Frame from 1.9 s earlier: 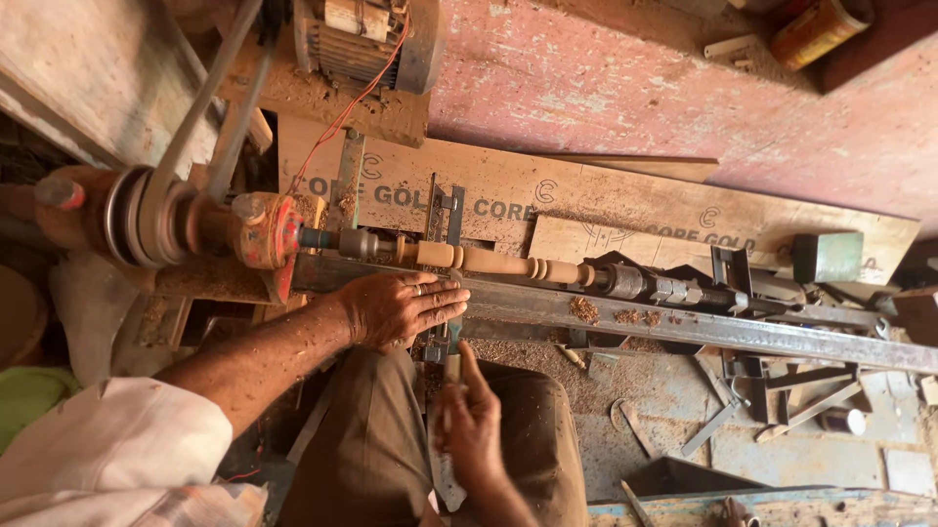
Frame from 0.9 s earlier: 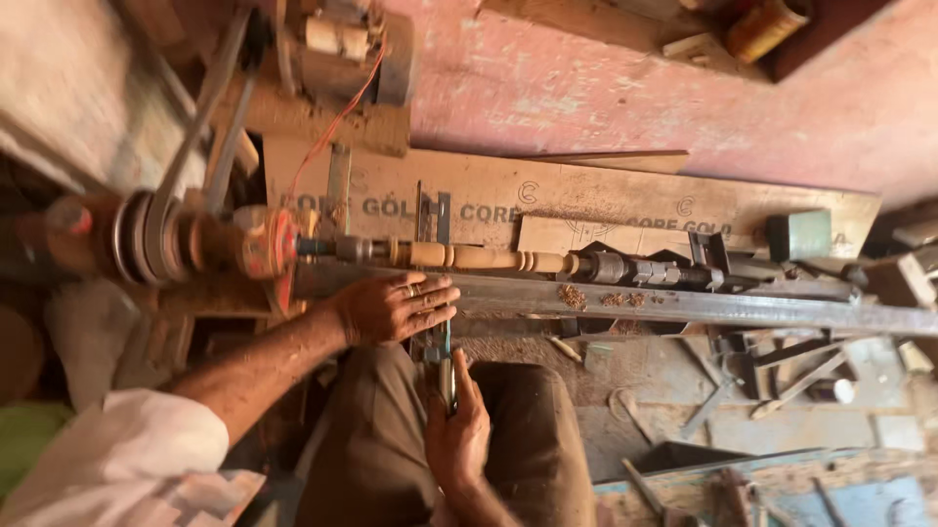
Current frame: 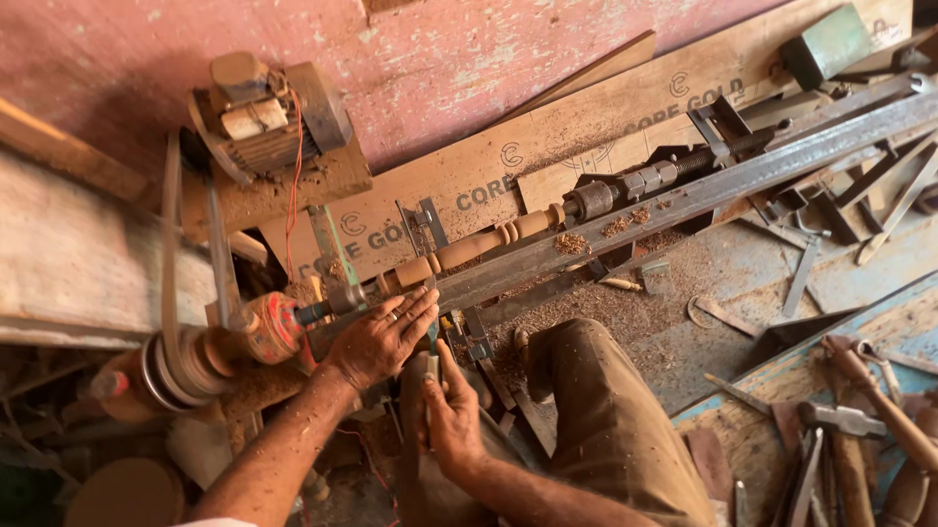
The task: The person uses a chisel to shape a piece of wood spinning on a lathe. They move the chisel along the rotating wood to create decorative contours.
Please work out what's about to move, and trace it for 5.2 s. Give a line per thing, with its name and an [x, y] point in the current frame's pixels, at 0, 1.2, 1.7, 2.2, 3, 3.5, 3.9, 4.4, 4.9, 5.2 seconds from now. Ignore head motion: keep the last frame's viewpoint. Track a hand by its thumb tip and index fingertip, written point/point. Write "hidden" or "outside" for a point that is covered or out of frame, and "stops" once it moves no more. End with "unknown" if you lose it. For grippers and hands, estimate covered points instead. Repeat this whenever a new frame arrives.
teal-bladed chisel with pale handle: [432, 354] [486, 336] [461, 346] [488, 348] [509, 319] [505, 315] [502, 321] [503, 320] [508, 314] [511, 310]
left hand: [411, 329]/[432, 303] [405, 329]/[444, 300] [423, 320]/[441, 296] [439, 334]/[459, 304] [457, 320]/[467, 293] [461, 313]/[462, 298] [459, 307]/[458, 301] [464, 302]/[461, 287] [469, 300]/[465, 282] [470, 300]/[468, 280]
right hand: [426, 378]/[439, 340] [499, 347]/[481, 318] [463, 370]/[465, 330] [511, 360]/[493, 352] [526, 332]/[508, 300] [523, 332]/[507, 303] [519, 338]/[504, 306] [519, 339]/[503, 304] [525, 329]/[512, 301] [526, 323]/[512, 296]

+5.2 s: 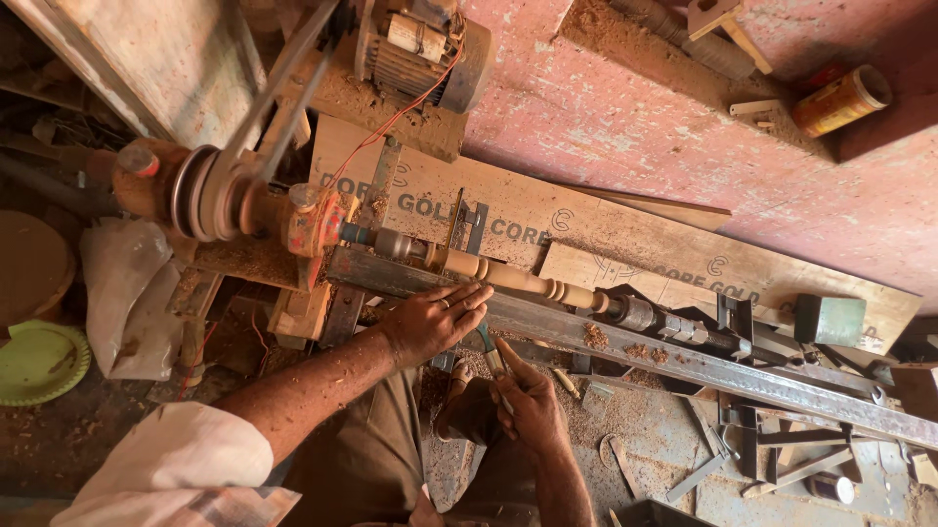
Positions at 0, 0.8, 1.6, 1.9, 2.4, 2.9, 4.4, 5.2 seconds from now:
teal-bladed chisel with pale handle: [491, 353] [504, 359] [460, 370] [453, 375] [425, 349] [422, 356] [496, 358] [458, 359]
left hand: [467, 321]/[479, 304] [462, 320]/[496, 309] [458, 327]/[486, 316] [436, 340]/[468, 323] [426, 329]/[458, 308] [419, 330]/[457, 310] [470, 330]/[504, 320] [470, 329]/[496, 316]
right hand: [498, 374]/[499, 341] [510, 382]/[512, 344] [457, 394]/[463, 366] [420, 405]/[456, 365] [404, 371]/[437, 343] [405, 376]/[435, 349] [498, 391]/[502, 347] [446, 378]/[466, 350]

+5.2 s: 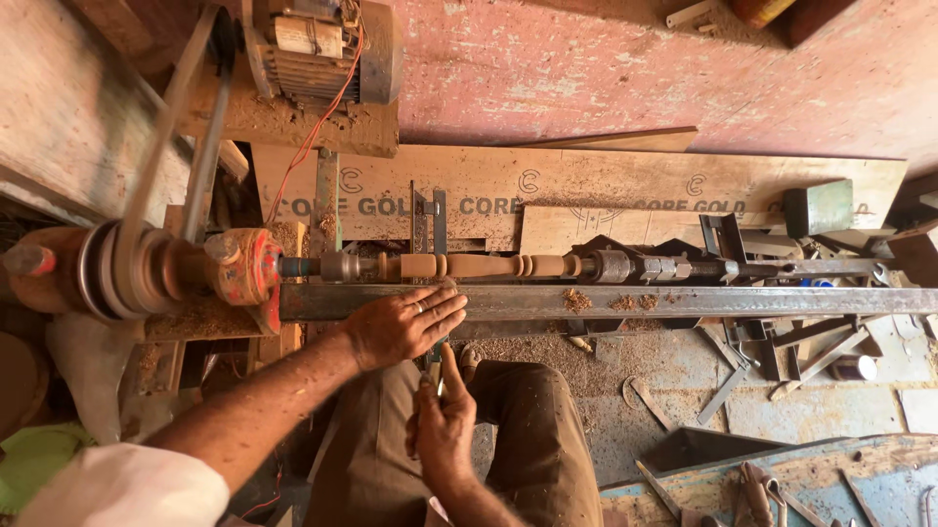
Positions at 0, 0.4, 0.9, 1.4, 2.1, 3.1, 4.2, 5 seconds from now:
teal-bladed chisel with pale handle: [435, 360] [450, 365] [487, 357] [493, 351] [505, 349] [417, 361] [438, 353] outside
left hand: [439, 328]/[462, 307] [429, 323]/[464, 311] [420, 311]/[473, 304] [427, 326]/[470, 302] [416, 334]/[481, 300] [402, 357]/[449, 319] [412, 318]/[480, 309] unknown
right hand: [424, 383]/[444, 348] [433, 385]/[454, 346] [498, 380]/[494, 339] [502, 365]/[493, 329] [514, 362]/[502, 328] [406, 375]/[430, 348] [427, 367]/[451, 340] outside

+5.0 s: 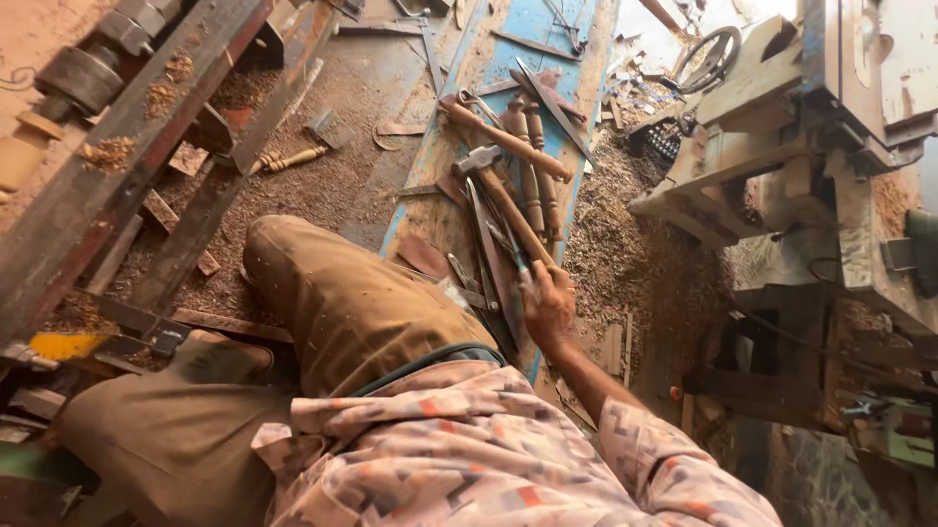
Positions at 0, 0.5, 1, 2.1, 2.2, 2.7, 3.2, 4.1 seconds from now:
teal-bladed chisel with pale handle: [522, 268] [494, 228] stops
flat dark steel chisel: [495, 271] [490, 266] hidden [159, 309] [152, 307] [145, 308] [147, 305] [153, 304]
right hand: [525, 287]/[534, 269] [492, 322]/[496, 316] [412, 252]/[404, 231] [180, 333]/[146, 292] [177, 332]/[142, 291] [166, 333]/[131, 293] [175, 329]/[136, 290] [174, 329]/[141, 292]

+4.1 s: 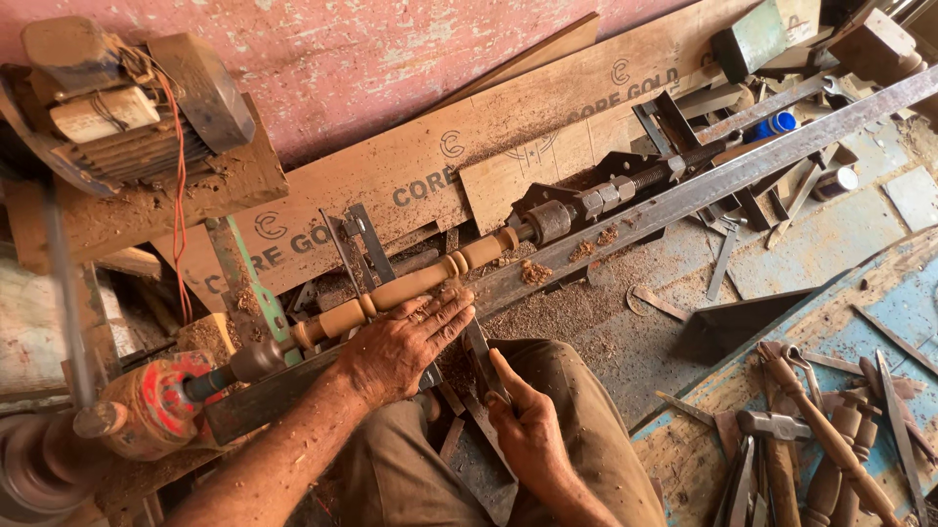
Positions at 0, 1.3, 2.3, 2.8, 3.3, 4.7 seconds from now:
flat dark steel chisel: [485, 363] [490, 357] [509, 347] [512, 346] [528, 333] [516, 346]
left hand: [424, 348]/[470, 308] [422, 349]/[470, 306] [434, 347]/[478, 305] [441, 367]/[480, 305] [452, 346]/[482, 301] [455, 343]/[482, 300]
right hand: [490, 398]/[491, 353] [502, 399]/[502, 353] [525, 390]/[517, 343] [527, 387]/[519, 340] [554, 366]/[534, 320] [535, 385]/[528, 339]

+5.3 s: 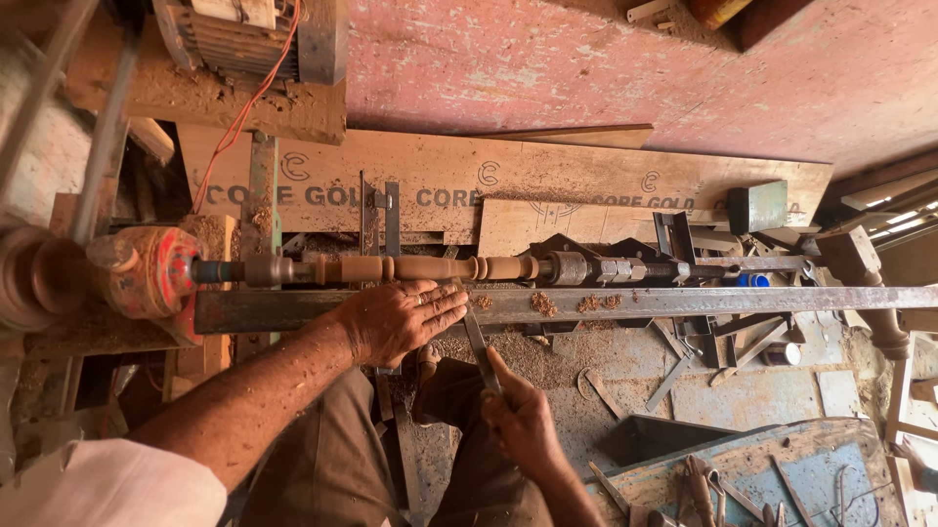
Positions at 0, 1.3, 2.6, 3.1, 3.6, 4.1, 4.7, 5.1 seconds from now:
flat dark steel chisel: [482, 356] [447, 359] [417, 354] [456, 348] [433, 361] [442, 356] [469, 347] [480, 342]
left hand: [420, 333]/[464, 305] [410, 314]/[442, 293] [395, 318]/[433, 291] [393, 312]/[425, 296] [389, 314]/[435, 294] [385, 317]/[434, 294] [392, 318]/[434, 294] [405, 318]/[434, 297]
right hand: [488, 397]/[492, 352] [444, 400]/[457, 353] [400, 397]/[421, 355] [463, 390]/[457, 341] [423, 393]/[441, 352] [439, 391]/[454, 344] [480, 383]/[475, 336] [496, 374]/[487, 329]

